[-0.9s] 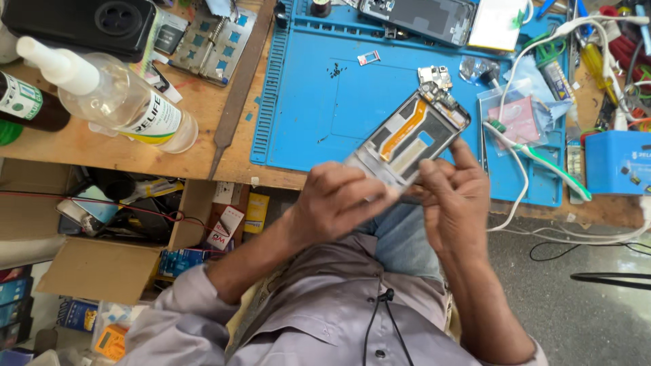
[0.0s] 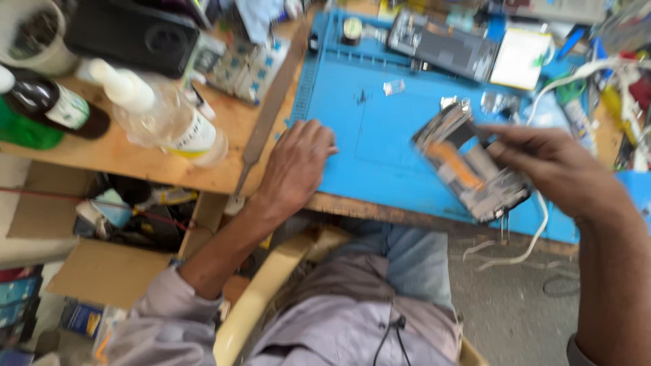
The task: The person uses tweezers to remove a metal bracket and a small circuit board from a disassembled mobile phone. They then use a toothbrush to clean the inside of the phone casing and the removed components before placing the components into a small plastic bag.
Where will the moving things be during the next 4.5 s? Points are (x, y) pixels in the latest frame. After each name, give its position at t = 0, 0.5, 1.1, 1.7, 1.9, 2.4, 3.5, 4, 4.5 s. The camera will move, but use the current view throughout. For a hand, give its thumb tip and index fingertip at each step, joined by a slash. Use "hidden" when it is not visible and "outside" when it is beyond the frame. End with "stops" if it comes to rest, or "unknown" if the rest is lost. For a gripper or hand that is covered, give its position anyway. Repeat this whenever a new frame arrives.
phone chassis with orange flex cable: (470, 163) (403, 175) stops
small clear plastic bag with orange label: (537, 155) (537, 155) (537, 155) (598, 107) (483, 102) (446, 99) (436, 97) (438, 109) (432, 94)
left hand: (335, 149)/(326, 146) (306, 135)/(310, 116) (449, 46)/(456, 18) (453, 72)/(464, 46) (465, 97)/(474, 87) (454, 87)/(444, 93) (441, 91)/(443, 85) (436, 93)/(435, 90) (449, 78)/(407, 89)
right hand: (490, 154)/(475, 133) (469, 111)/(471, 102) (577, 99)/(583, 91) (625, 89)/(622, 90) (504, 92)/(500, 91) (477, 96)/(485, 69) (457, 96)/(465, 88) (449, 92)/(459, 69) (454, 92)/(460, 63)

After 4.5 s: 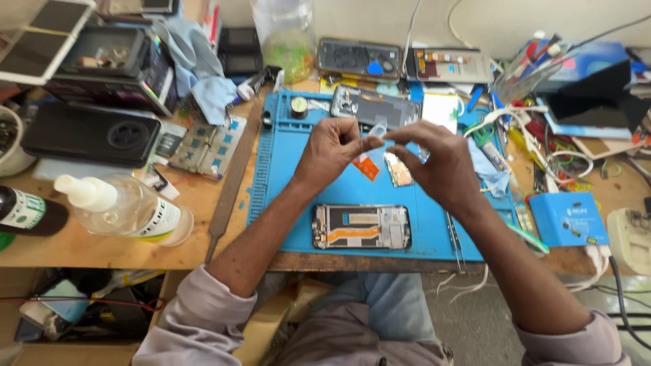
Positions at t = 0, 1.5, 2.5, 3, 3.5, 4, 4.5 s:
small clear plastic bag with orange label: (370, 158) (389, 119) (297, 139) (290, 142) stops
left hand: (383, 141)/(351, 153) (358, 143)/(367, 75) (303, 104)/(278, 66) (369, 143)/(364, 124) (379, 158)/(376, 149) (379, 156)/(374, 148) (397, 182)/(397, 180)
right hand: (389, 152)/(389, 130) (425, 133)/(412, 131) (440, 193)/(439, 185) (421, 194)/(428, 189) (453, 190)/(452, 182) (426, 200)/(437, 200) (436, 195)/(438, 203)

